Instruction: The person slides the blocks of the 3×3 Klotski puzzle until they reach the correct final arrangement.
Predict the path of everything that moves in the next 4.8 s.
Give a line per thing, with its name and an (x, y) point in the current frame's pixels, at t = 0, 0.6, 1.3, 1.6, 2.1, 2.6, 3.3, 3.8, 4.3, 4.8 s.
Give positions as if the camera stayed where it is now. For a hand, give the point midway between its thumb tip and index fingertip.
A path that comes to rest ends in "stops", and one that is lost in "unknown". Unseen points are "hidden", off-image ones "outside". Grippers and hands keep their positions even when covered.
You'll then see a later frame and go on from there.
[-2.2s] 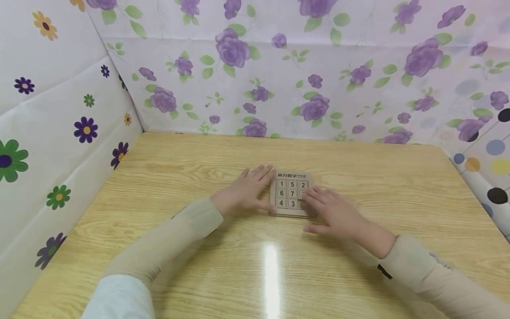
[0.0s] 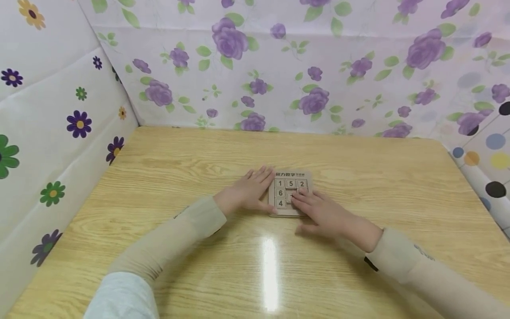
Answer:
wooden number 2 tile: (302, 183) (302, 183) (302, 183) (302, 185) (291, 184) stops
wooden number 5 tile: (291, 183) (291, 183) (291, 194) stops
right hand: (290, 212) (289, 202) (290, 210) (298, 199) (289, 198) (302, 207) (301, 208) (298, 204) (300, 213) (291, 216)

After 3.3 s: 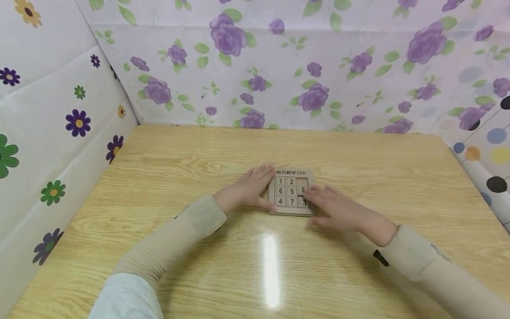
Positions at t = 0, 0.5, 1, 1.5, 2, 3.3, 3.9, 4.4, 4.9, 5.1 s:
wooden number 3 tile: (304, 202) (304, 202) (303, 196) (303, 191) stops
wooden number 7 tile: (292, 202) (292, 202) (292, 202) (291, 201) (292, 201) hidden (303, 202) stops
right hand: (301, 206) (298, 202) (300, 210) (291, 213) (290, 216) (294, 207) (295, 201) stops

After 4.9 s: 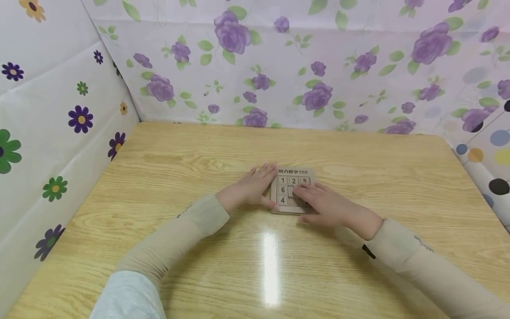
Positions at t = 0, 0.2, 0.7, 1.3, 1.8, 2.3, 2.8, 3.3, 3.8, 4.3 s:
right hand: (292, 202) (294, 202) (306, 211) (299, 210) (293, 202) (293, 202) (300, 193) (296, 201) unknown

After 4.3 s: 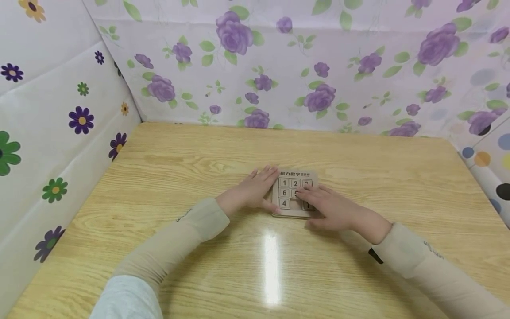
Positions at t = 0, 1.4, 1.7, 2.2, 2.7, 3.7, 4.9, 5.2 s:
wooden number 5 tile: (296, 193) (296, 193) (296, 193) (295, 203) (287, 205) stops
wooden number 6 tile: (284, 192) (284, 192) (284, 192) (284, 192) (285, 193) hidden (295, 194) (296, 194)
right hand: (297, 206) (298, 208) (298, 209) (298, 217) (285, 207) (289, 208) (296, 208) (296, 213)

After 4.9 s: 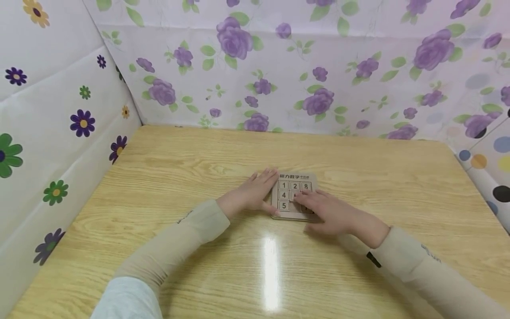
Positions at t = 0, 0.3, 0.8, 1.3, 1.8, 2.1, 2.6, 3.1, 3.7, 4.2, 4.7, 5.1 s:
wooden number 3 tile: (307, 196) (307, 196) (307, 196) (307, 196) (306, 197) (296, 196) stops
wooden number 6 tile: (295, 196) (295, 196) (296, 196) (295, 206) stops
right hand: (295, 209) (295, 215) (298, 213) (297, 220) (303, 209) (296, 210) (297, 206) (306, 208) (305, 201) stops

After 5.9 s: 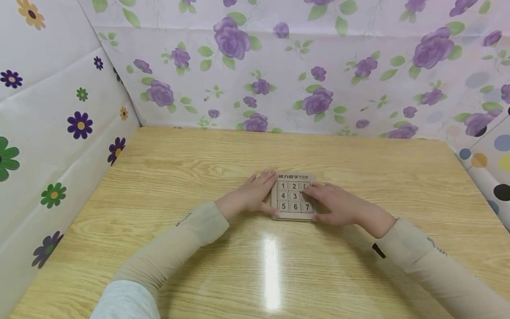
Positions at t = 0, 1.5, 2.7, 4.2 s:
wooden number 3 tile: (295, 197) (305, 197) hidden hidden

